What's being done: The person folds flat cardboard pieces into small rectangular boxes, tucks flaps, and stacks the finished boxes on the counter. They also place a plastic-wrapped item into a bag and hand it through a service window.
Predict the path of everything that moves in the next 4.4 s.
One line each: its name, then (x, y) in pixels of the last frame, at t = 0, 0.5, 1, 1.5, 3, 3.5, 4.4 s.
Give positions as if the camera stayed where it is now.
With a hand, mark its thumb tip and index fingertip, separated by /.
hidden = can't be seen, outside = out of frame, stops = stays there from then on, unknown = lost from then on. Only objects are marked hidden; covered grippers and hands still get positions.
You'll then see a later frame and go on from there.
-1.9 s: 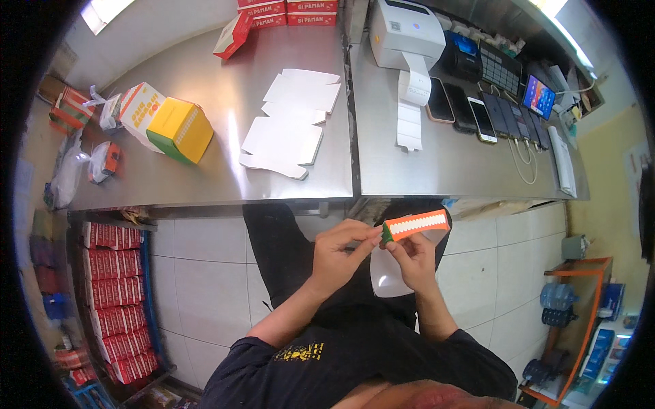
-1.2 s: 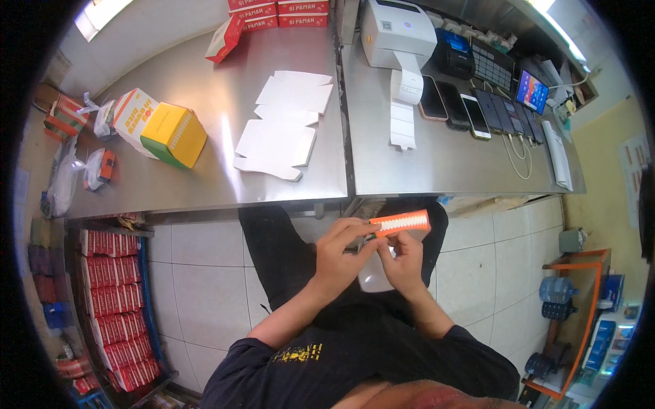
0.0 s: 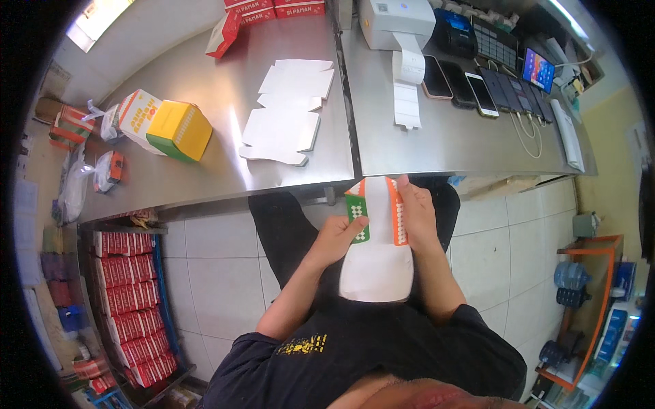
yellow, green and orange cardboard box: (377, 235) (349, 200) (326, 220) (276, 222) (256, 214) (210, 159) (152, 126)
left hand: (360, 214)/(363, 230) (351, 206)/(339, 175) (328, 236)/(330, 192) (282, 227)/(280, 191) (277, 213)/(265, 182) (238, 208)/(214, 176) (149, 176)/(145, 173)
right hand: (396, 179)/(380, 194) (368, 211)/(365, 191) (340, 220)/(341, 172) (293, 246)/(288, 188) (271, 242)/(263, 195) (241, 184)/(225, 119) (181, 153)/(187, 104)

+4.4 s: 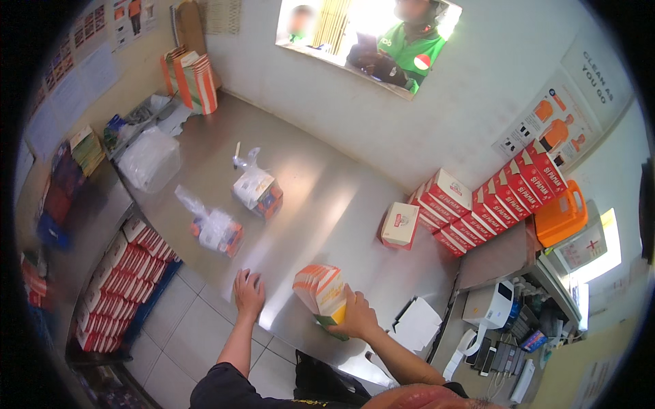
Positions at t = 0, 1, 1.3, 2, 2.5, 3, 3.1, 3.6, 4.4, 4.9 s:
yellow, green and orange cardboard box: (331, 305) (350, 310) stops
bagged dark food box with receipt: (258, 191) (258, 191) (258, 191) (258, 191) (258, 191) (256, 185) (257, 184) (245, 204) stops
bagged blue and orange food box: (217, 231) (217, 231) (213, 235) (215, 228) (212, 248) (217, 233) (216, 233) (205, 208) stops
left hand: (262, 284)/(257, 275) (265, 289)/(262, 271) (211, 244)/(200, 237) (207, 245)/(210, 219) (196, 253)/(199, 229) (205, 235)/(215, 220) (204, 226)/(217, 217) (225, 214)/(240, 185) stops
right hand: (329, 329)/(349, 285) (330, 401)/(340, 401) outside (219, 260)/(233, 245) (215, 279)/(222, 268) (247, 198)/(263, 192) (251, 189)/(259, 187) (221, 219)/(224, 224) (216, 225)/(222, 226) (214, 225)/(221, 220)

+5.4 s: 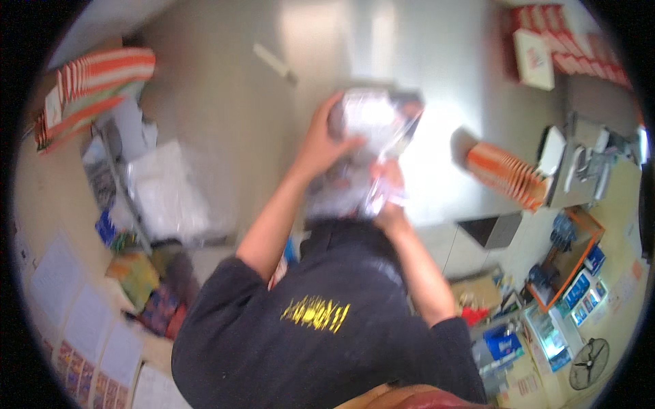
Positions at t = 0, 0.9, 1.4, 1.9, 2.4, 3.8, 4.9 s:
white-backed printed cardboard box blank: (551, 150) (551, 150) (551, 150) (551, 150) (551, 150) (551, 150) (547, 176)
bagged dark food box with receipt: (375, 121) (438, 123) hidden hidden hidden hidden hidden
left hand: (360, 142)/(338, 98) (321, 74)/(400, 76) unknown
right hand: (366, 182)/(368, 172) (489, 145)/(495, 145) unknown

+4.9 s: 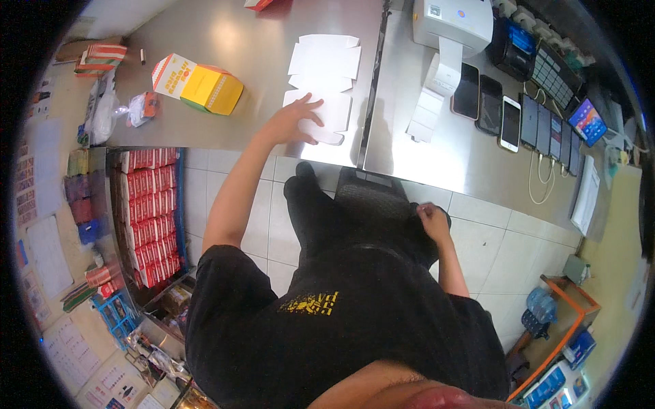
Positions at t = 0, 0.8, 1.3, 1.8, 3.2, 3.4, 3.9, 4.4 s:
white-backed printed cardboard box blank: (321, 87) (321, 87) (368, 142) (393, 181) (310, 105) stops
bagged blue and orange food box: (141, 108) (141, 108) (141, 108) (141, 108) (141, 113) (137, 114) (129, 108) (101, 89)
black plastic stool: (372, 199) (350, 198) stops
left hand: (312, 142)/(319, 125) (317, 124)/(315, 120) (346, 203)/(353, 193) (360, 242)/(364, 235) (147, 118)/(134, 129) (151, 119)/(137, 131) (139, 117)/(143, 124) (113, 101)/(120, 98)
right hand: (419, 209)/(421, 209) (350, 206)/(350, 195) (413, 183)/(389, 166) (419, 174)/(430, 154) (130, 110)/(134, 91) (135, 121)/(136, 114) (127, 136)/(120, 137) (100, 84)/(97, 83)

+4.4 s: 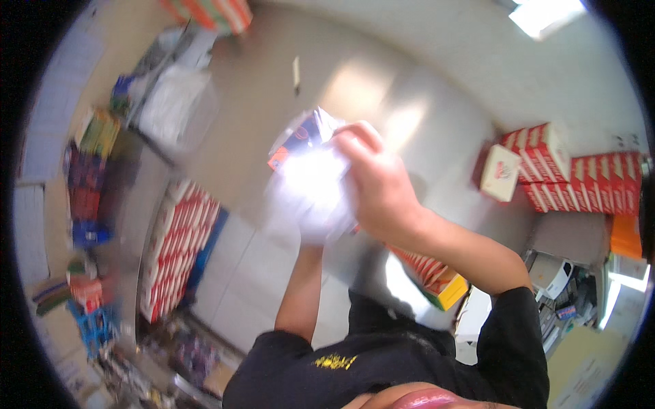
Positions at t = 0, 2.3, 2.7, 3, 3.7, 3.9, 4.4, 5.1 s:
white-backed printed cardboard box blank: (473, 322) (473, 322) (485, 300) (479, 295) (473, 370) (463, 361) stops
left hand: (314, 202)/(284, 161) (359, 264)/(362, 248) (418, 324)/(421, 322) (462, 322)/(465, 319) (489, 366)/(489, 362) (473, 360)/(474, 357) (465, 357)/(465, 353) (462, 358)/(462, 354)
right hand: (336, 177)/(323, 158) (507, 353)/(504, 351) (488, 312)/(497, 308) (499, 286)/(506, 284) (486, 367)/(493, 364) (479, 354)/(480, 351) (470, 359)/(470, 354) (467, 364)/(468, 362)

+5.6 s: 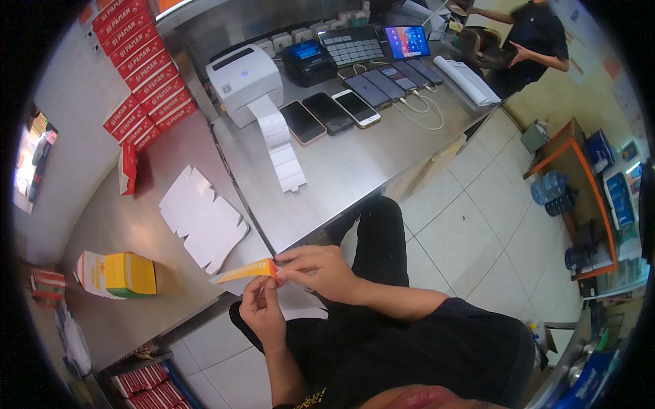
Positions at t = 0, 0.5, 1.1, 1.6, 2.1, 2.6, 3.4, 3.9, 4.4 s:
white-backed printed cardboard box blank: (271, 281) (269, 287) (275, 256) (268, 244) (267, 251) (278, 254) (229, 285) (209, 316) (231, 334)
left hand: (270, 282)/(271, 279) (269, 285)/(265, 283) (251, 264)/(235, 245) (237, 248)/(224, 236) (249, 253)/(234, 238) (252, 263)/(236, 257) (252, 312)/(223, 314) (220, 305)/(217, 304) (240, 312)/(239, 303)
right hand: (285, 276)/(280, 266) (295, 268)/(295, 262) (261, 236)/(264, 222) (259, 246)/(257, 238) (260, 243)/(256, 239) (259, 264)/(254, 255) (238, 298)/(236, 290) (242, 304)/(230, 299) (241, 302)/(245, 302)

